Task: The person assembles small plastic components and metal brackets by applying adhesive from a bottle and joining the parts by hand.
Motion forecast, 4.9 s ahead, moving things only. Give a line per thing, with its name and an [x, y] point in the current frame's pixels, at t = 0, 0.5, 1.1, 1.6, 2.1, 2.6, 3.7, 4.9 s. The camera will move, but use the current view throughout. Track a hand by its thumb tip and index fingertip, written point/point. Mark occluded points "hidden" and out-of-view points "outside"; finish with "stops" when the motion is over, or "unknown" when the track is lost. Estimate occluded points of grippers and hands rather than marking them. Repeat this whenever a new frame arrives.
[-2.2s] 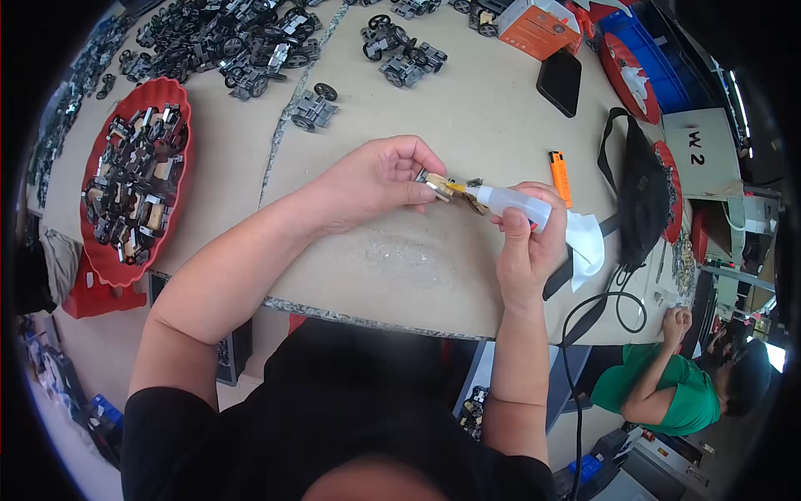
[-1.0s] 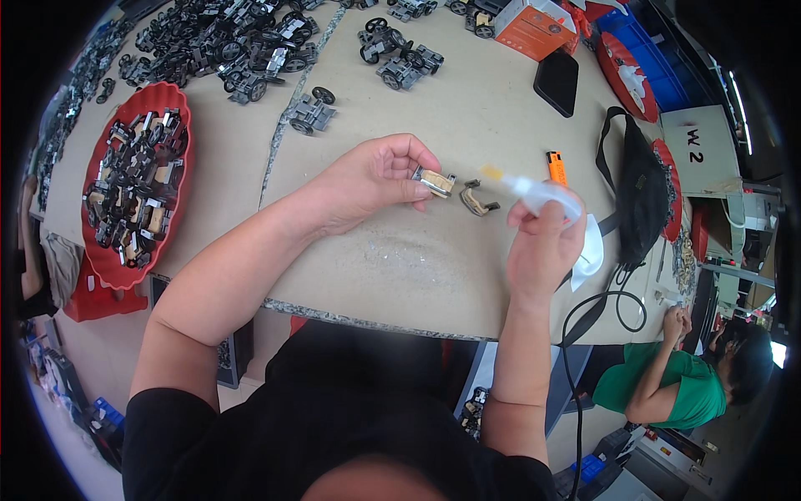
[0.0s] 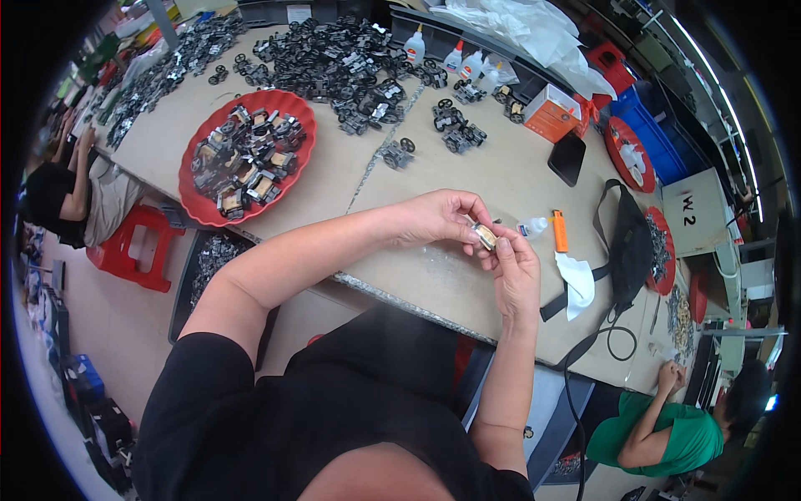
tan and silver toy car body: [484, 235] [483, 225] [486, 204] [465, 217] [455, 228] [451, 232] [451, 233] [448, 248]
gray toy car chassis with black wheels: [398, 154] [403, 152] [464, 233] [453, 228] [446, 229] [446, 234] [448, 236] [442, 246]
left hand: [483, 240]/[492, 228] [397, 172]/[403, 153] [442, 239]/[459, 233] [445, 244]/[454, 219] [442, 242]/[453, 219] [439, 246]/[454, 222] [437, 243]/[461, 222] [432, 255]/[437, 242]
right hand: [504, 238]/[491, 228] [501, 233]/[489, 227] [499, 216]/[492, 207] [478, 230]/[471, 224] [468, 237]/[462, 237] [464, 242]/[458, 244] [450, 259]/[460, 242] [449, 263]/[456, 246]

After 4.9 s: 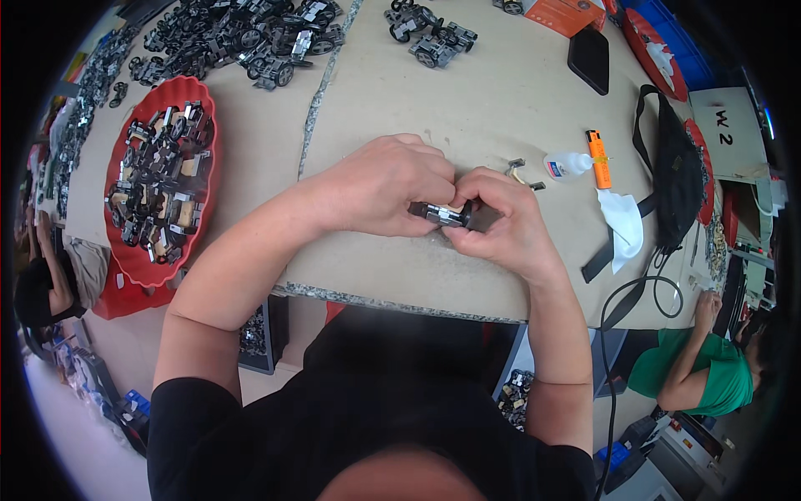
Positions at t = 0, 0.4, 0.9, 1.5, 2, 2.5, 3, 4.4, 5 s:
tan and silver toy car body: [451, 210] [451, 212] [450, 212] [449, 212] [449, 212] [448, 212] [462, 185] [453, 188] [454, 196]
gray toy car chassis with black wheels: [441, 215] [441, 217] [441, 217] [441, 217] [441, 217] [441, 217] [460, 198] [453, 196] [451, 203]
left hand: [429, 225]/[432, 207] [431, 223]/[426, 210] [433, 225]/[427, 210] [432, 224]/[428, 211] [433, 225]/[428, 212] [433, 223]/[426, 211] [448, 180]/[456, 153] [444, 189]/[442, 180] [449, 195]/[445, 186]
right hand: [454, 231]/[461, 205] [455, 232]/[460, 209] [455, 233]/[461, 209] [456, 234]/[461, 210] [455, 234]/[460, 210] [454, 233]/[462, 208] [473, 213]/[473, 189] [459, 193]/[454, 183] [459, 199]/[455, 188]

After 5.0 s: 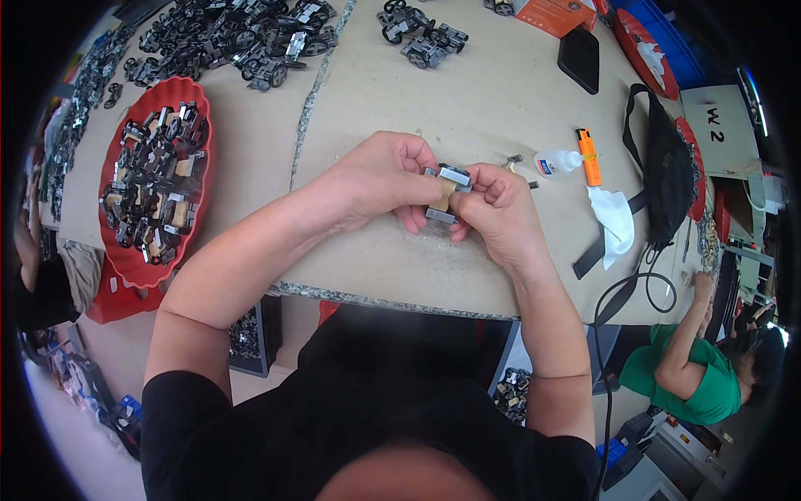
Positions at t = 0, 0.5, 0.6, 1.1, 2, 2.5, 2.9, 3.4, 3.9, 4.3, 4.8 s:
tan and silver toy car body: [446, 194] [447, 194] [446, 194] [446, 193] [450, 206] [439, 218] [430, 216] [326, 89] hidden hidden hidden
tan and silver toy car body: [518, 168] [518, 168] [518, 168] [518, 168] [518, 168] [518, 168] [518, 168] [518, 168] [518, 168] [509, 168] [468, 152]
gray toy car chassis with black wheels: [443, 202] [444, 202] [444, 203] [443, 201] [448, 218] [437, 226] [428, 223] [333, 93] hidden hidden hidden
left hand: [440, 194]/[436, 185] [440, 193]/[436, 184] [441, 193]/[435, 185] [441, 191]/[436, 183] [435, 182]/[444, 156] [411, 228]/[425, 211] [409, 233]/[422, 215] [309, 121]/[318, 96] [309, 127]/[312, 103] [493, 175]/[511, 164] [472, 161]/[479, 146]
right hand: [451, 198]/[447, 187] [452, 199]/[447, 186] [453, 200]/[447, 185] [452, 198]/[447, 184] [450, 236]/[463, 207] [439, 244]/[449, 216] [437, 242]/[445, 219] [445, 209]/[453, 143] [451, 207]/[454, 189] [576, 169]/[598, 156] [563, 157]/[560, 137]

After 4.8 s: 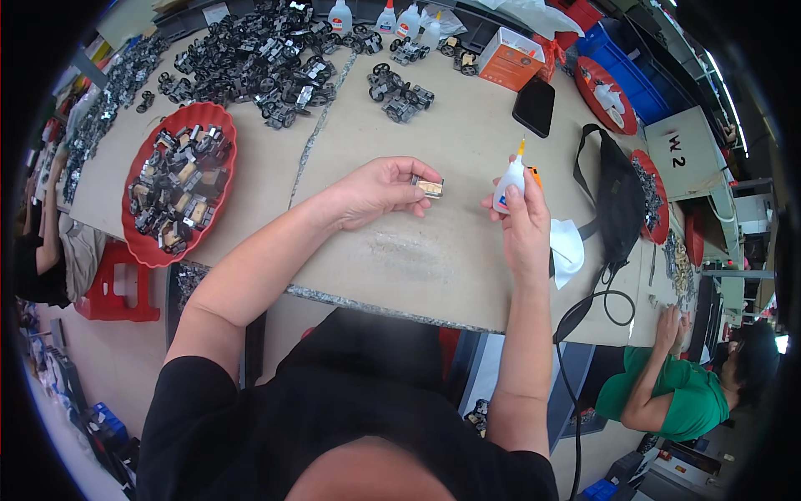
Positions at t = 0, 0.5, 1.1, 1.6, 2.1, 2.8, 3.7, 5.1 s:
glue bottle with yellow nozzle: [509, 185] [498, 204] [490, 212] hidden hidden [485, 218] [489, 219] [492, 217]
left hand: [430, 194]/[438, 184] [423, 205]/[432, 187] [424, 215]/[432, 196] [424, 214]/[433, 194] [423, 213]/[433, 192] [424, 212]/[433, 193] stops
right hand: [507, 189]/[506, 174] [507, 203]/[502, 194] [494, 210]/[496, 203] unknown

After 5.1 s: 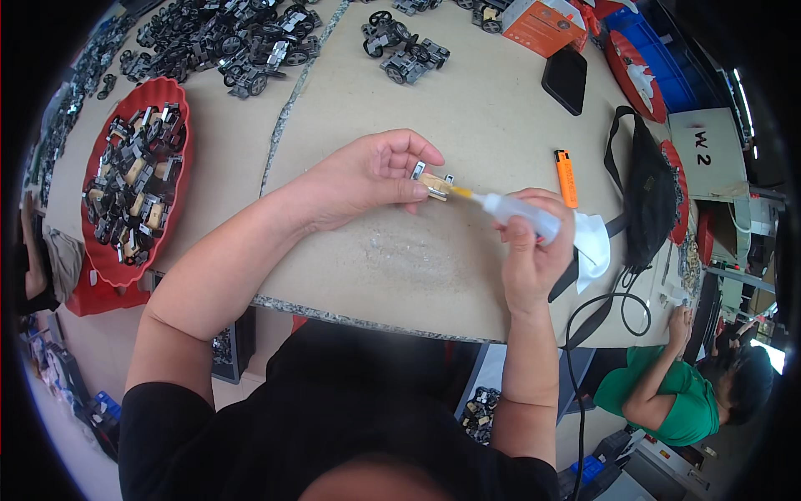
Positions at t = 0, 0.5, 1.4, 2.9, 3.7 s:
glue bottle with yellow nozzle: [519, 214] [520, 210] [513, 210] [517, 173] [518, 176]
tan and silver toy car body: [433, 182] [431, 178] [431, 181] [451, 205] [443, 193]
left hand: [432, 196]/[443, 169] [431, 187]/[440, 162] [431, 193]/[442, 165] [406, 204]/[462, 203] [413, 197]/[467, 158]
right hand: [502, 219]/[520, 206] [512, 212]/[527, 200] [504, 211]/[520, 202] [503, 184]/[524, 165] [502, 217]/[516, 189]

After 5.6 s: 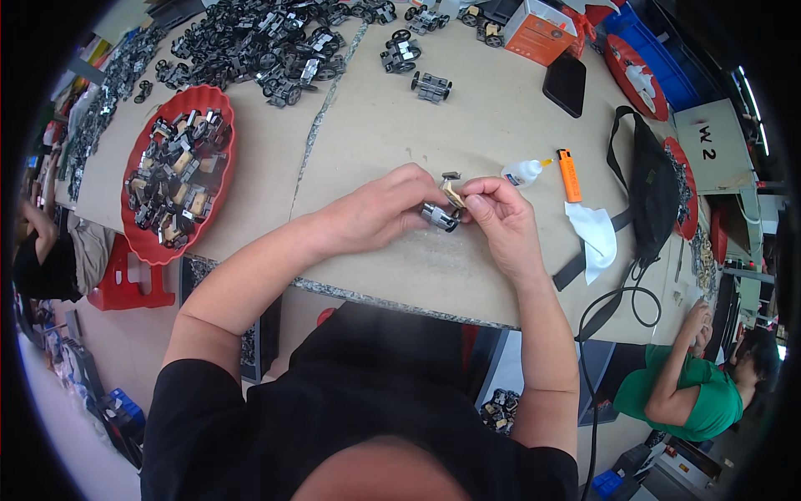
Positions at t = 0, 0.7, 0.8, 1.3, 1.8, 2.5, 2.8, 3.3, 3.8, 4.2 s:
tan and silver toy car body: [452, 192] [446, 200] [443, 202] [441, 205] [443, 207] [437, 209] [433, 216] [441, 224] [438, 229] [441, 221]
left hand: [427, 225]/[445, 208] [424, 229]/[437, 194] [426, 228]/[437, 191] [426, 228]/[451, 184] [421, 226]/[454, 187] [418, 222]/[446, 186] [409, 226]/[439, 202] [414, 235]/[425, 216] [415, 239]/[425, 222] [426, 235]/[428, 217]
right hand: [471, 200]/[467, 190] [464, 215]/[459, 205] [461, 218]/[457, 210] [459, 225]/[455, 220] [457, 224]/[454, 221] [438, 241]/[451, 220] [437, 241]/[447, 221] [445, 246]/[452, 223] [444, 249]/[450, 228] [447, 241]/[454, 222]

